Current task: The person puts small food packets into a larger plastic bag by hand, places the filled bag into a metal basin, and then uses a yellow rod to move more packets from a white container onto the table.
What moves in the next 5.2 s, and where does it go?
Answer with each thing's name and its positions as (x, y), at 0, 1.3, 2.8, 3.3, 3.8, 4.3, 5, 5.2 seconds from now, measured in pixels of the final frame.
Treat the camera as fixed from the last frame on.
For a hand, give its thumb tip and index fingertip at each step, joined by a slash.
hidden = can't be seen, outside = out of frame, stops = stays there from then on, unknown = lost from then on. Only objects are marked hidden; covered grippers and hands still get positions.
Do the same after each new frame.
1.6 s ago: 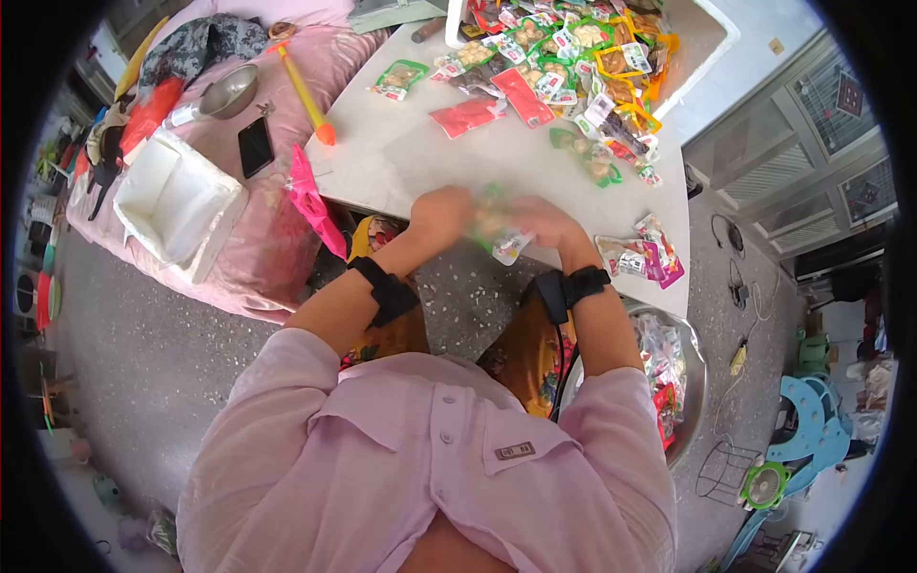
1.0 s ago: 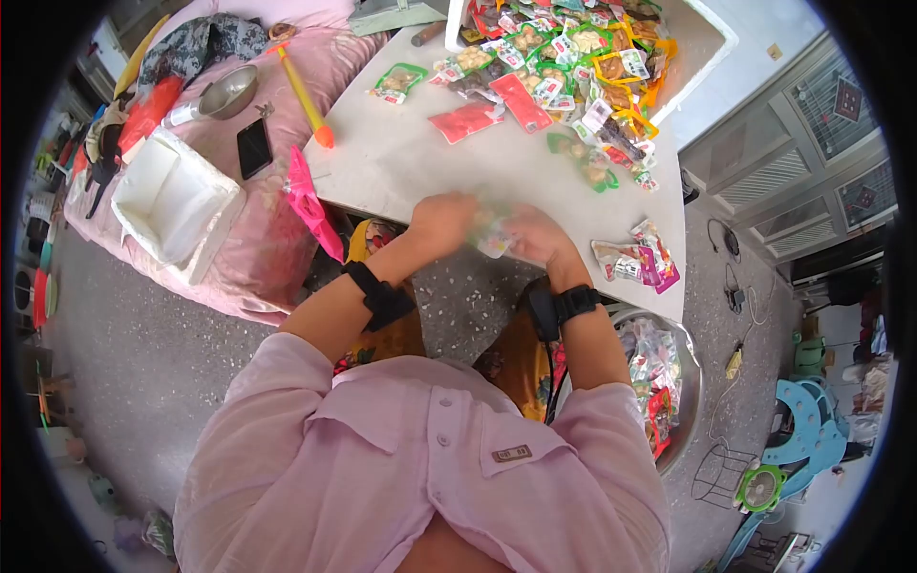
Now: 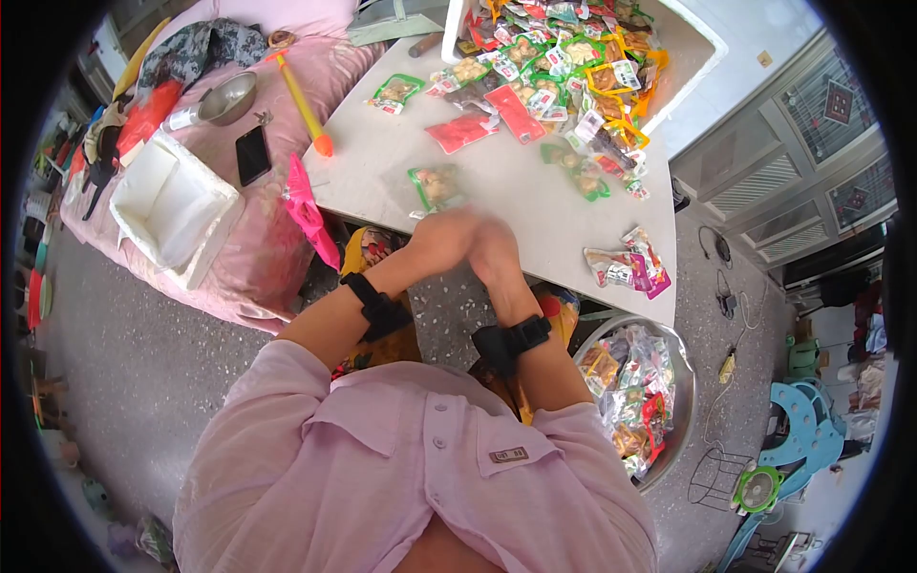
green snack packet: (563, 158) (563, 158) (563, 158) (564, 151) (526, 205) (503, 267) (529, 268) (521, 264)
left hand: (469, 231)/(473, 223) (399, 220)/(412, 196) (444, 239)/(447, 215) (439, 239)/(440, 218) (478, 227)/(492, 230) (493, 252)/(502, 241) (476, 254)/(471, 246) (471, 246)/(468, 243)
right hand: (477, 224)/(475, 215) (470, 233)/(468, 234) (596, 181)/(601, 164) (589, 161)/(589, 159) (555, 214)/(552, 212) (550, 301)/(534, 277) (553, 281)/(553, 272) (546, 276)/(546, 267)

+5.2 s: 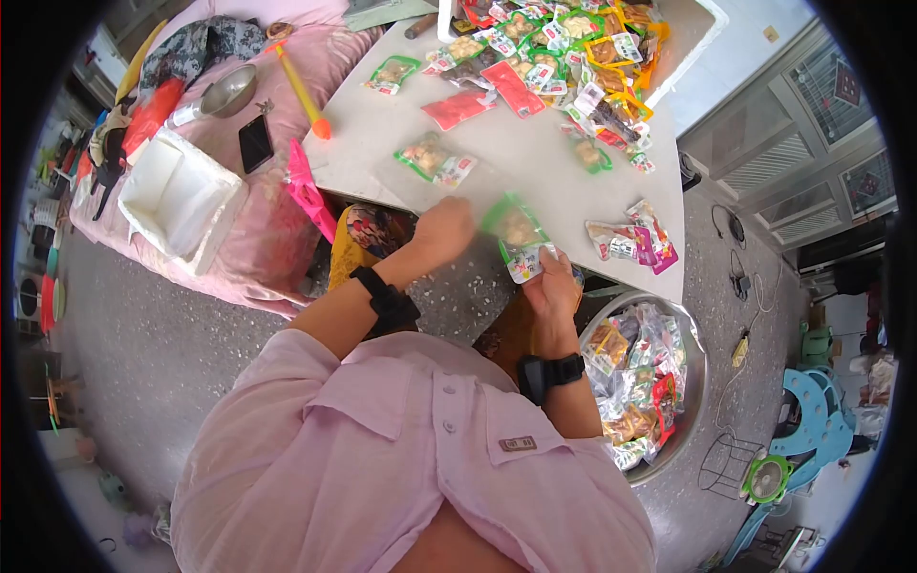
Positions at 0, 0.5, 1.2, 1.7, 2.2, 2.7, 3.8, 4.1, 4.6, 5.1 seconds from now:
clear plastic zip bag: (440, 176) (431, 171) (423, 174) (420, 170) (423, 166) (416, 166) (421, 180) (421, 180) (421, 180) (429, 179)
green snack packet: (519, 236) (496, 216) (444, 186) (412, 173) stops
green snack packet: (590, 153) (590, 153) (590, 153) (590, 153) (590, 153) (578, 140) (484, 248) (487, 243) (512, 244) (523, 246)
left hand: (467, 219)/(464, 216) (470, 213)/(466, 209) (469, 224)/(467, 220) (458, 215)/(454, 214) (445, 222)/(446, 214) (456, 236)/(452, 213) (495, 249)/(489, 226) (487, 221)/(494, 211) (490, 224)/(494, 211) (454, 224)/(447, 215)
right hand: (545, 249)/(545, 240) (516, 219)/(510, 209) (480, 213)/(473, 207) (450, 180)/(439, 168) (556, 173)/(557, 170) (565, 160)/(581, 152) (528, 242)/(508, 227) (523, 261)/(502, 246) (527, 254)/(523, 243) (534, 255)/(532, 247)

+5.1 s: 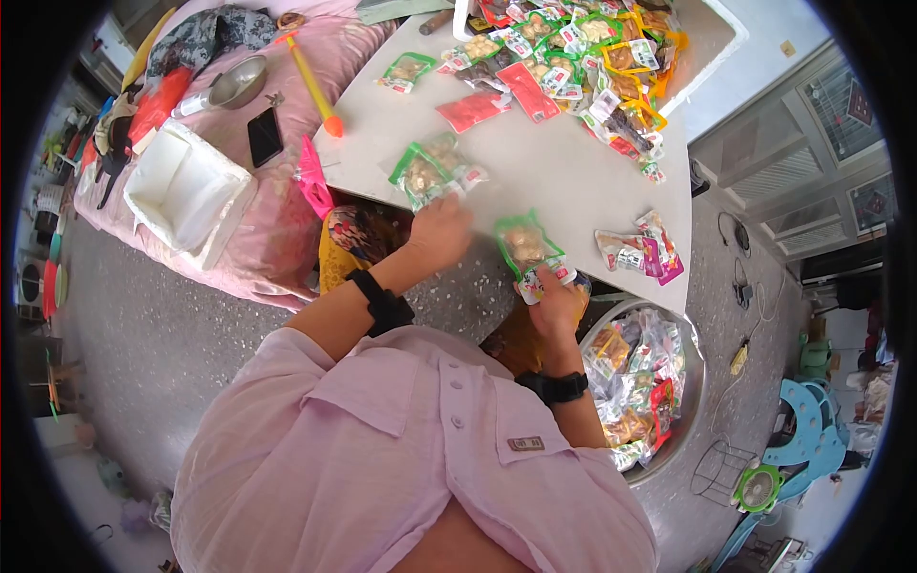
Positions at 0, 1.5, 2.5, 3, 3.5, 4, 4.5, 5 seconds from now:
clear plastic zip bag: (443, 185) (443, 178) (436, 172) (439, 175) (436, 177) (441, 181) (459, 198) (471, 197)
green snack packet: (533, 255) (453, 169) (442, 159) (445, 162) (440, 163) (445, 168) (454, 181) hidden
left hand: (466, 230)/(459, 220) (472, 223)/(469, 220) (466, 217)/(471, 211) (477, 224)/(477, 213) (477, 218)/(475, 217) (478, 228)/(480, 225) (464, 264)/(466, 243) (448, 215)/(451, 206)
right hand: (544, 265)/(542, 256) (472, 186)/(464, 172) (462, 187)/(450, 184) (478, 187)/(466, 187) (479, 183)/(469, 180) (473, 203)/(467, 196) (514, 220)/(533, 193) (522, 173)/(518, 169)

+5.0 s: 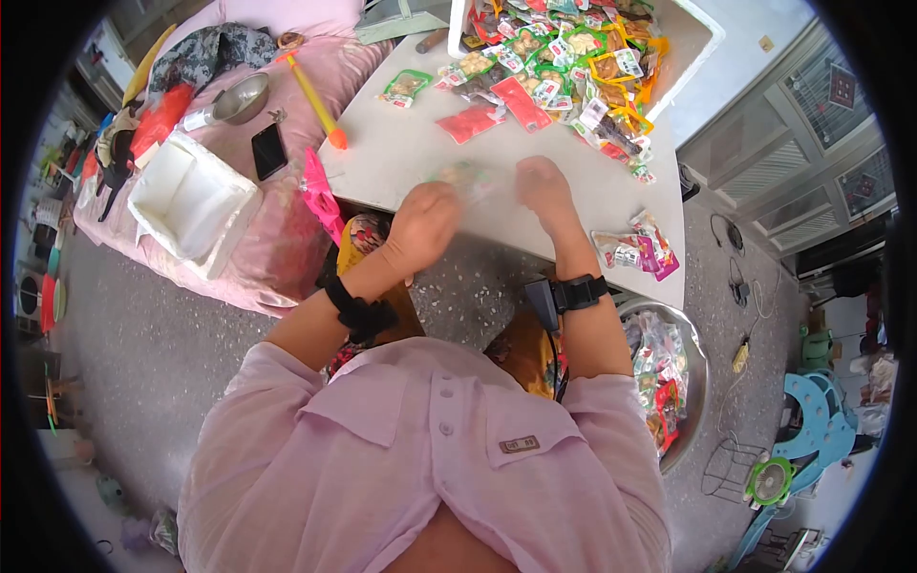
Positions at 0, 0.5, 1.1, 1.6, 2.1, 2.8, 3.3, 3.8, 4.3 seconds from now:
clear plastic zip bag: (476, 195) (487, 212) (545, 257) (589, 327) (648, 382) (706, 388) (691, 360) hidden hidden
left hand: (454, 214)/(457, 205) (471, 162)/(471, 164) (495, 207)/(494, 212) (536, 266)/(537, 266) (443, 305)/(440, 301) (432, 290)/(428, 288) (439, 291)/(435, 288) (427, 267)/(427, 265) (226, 200)/(223, 191)
right hand: (521, 174)/(517, 171) (553, 211)/(557, 210) (574, 268)/(583, 257) (595, 325)/(603, 322) (650, 393)/(648, 393) (716, 390)/(714, 392) (634, 356)/(632, 355) (595, 314)/(598, 308) (558, 311)/(562, 302)

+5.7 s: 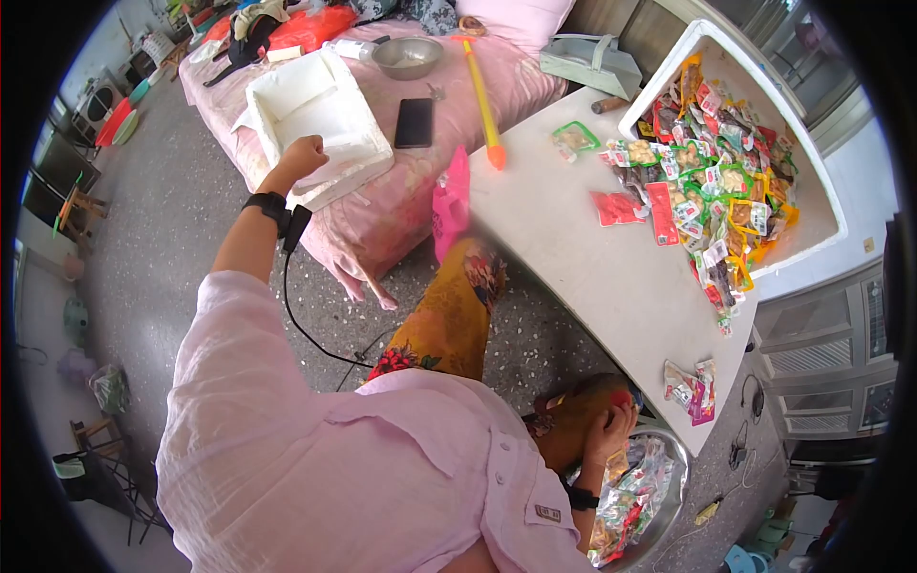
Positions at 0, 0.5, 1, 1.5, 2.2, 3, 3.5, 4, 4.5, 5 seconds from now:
clear plastic zip bag: (321, 148) (449, 171) (558, 239) (581, 268) (539, 214) (548, 224) (565, 240) (588, 252) stops
red snack packet: (619, 209) (619, 209) (619, 209) (619, 209) (610, 204) (663, 290) (631, 309) (606, 292) (598, 263) (586, 253)
left hand: (322, 158)/(316, 155) (458, 195)/(440, 190) (571, 284)/(565, 276) (574, 252)/(571, 250) (570, 271)/(569, 267) (587, 273)/(582, 270) (602, 283)/(598, 282) (611, 301)/(624, 290) stops
right hand: (609, 414)/(615, 408) (609, 382)/(615, 374) (576, 274)/(574, 273) (596, 277)/(596, 281) (602, 209)/(618, 201) (680, 316)/(680, 305) (651, 331)/(650, 321) (619, 315)/(615, 310) (615, 293)/(613, 295) (612, 296)/(609, 288)

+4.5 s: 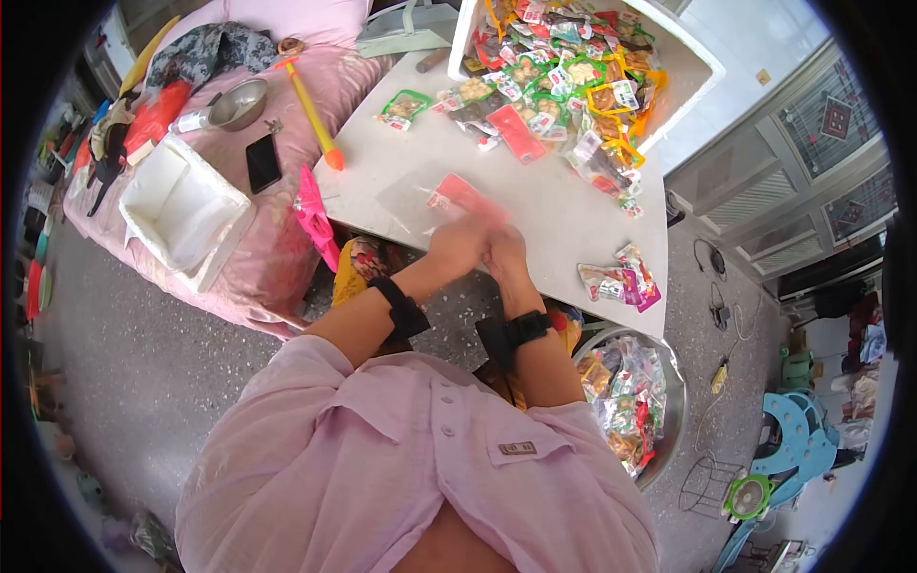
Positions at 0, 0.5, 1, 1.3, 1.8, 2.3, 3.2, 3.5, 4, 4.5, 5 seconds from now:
clear plastic zip bag: (437, 205) (438, 199) (429, 197) (424, 194) (434, 192) (429, 197) (440, 210) (450, 213) (450, 212) (457, 204) (445, 199)
red snack packet: (467, 208) (454, 204) (435, 203) stops
red snack packet: (517, 135) (517, 135) (517, 135) (517, 135) (510, 134) (567, 190) (518, 244) (509, 240) (470, 214) (464, 196) (462, 191)
left hand: (480, 238)/(494, 218) (483, 235)/(488, 219) (466, 237)/(464, 234) (470, 239)/(468, 236) (470, 241)/(468, 236) (469, 236)/(466, 233) (485, 240)/(492, 227) (500, 239)/(507, 232) (497, 243)/(507, 232) (480, 236)/(485, 225) (473, 244)/(473, 240)
right hand: (488, 228)/(486, 230) (487, 232)/(483, 226) (513, 206)/(512, 204) (517, 156)/(529, 144) (516, 154)/(518, 146) (555, 199)/(558, 191) (542, 247)/(538, 246) (518, 251)/(514, 241) (494, 240)/(488, 238) (487, 225)/(482, 224) (607, 204)/(609, 204)

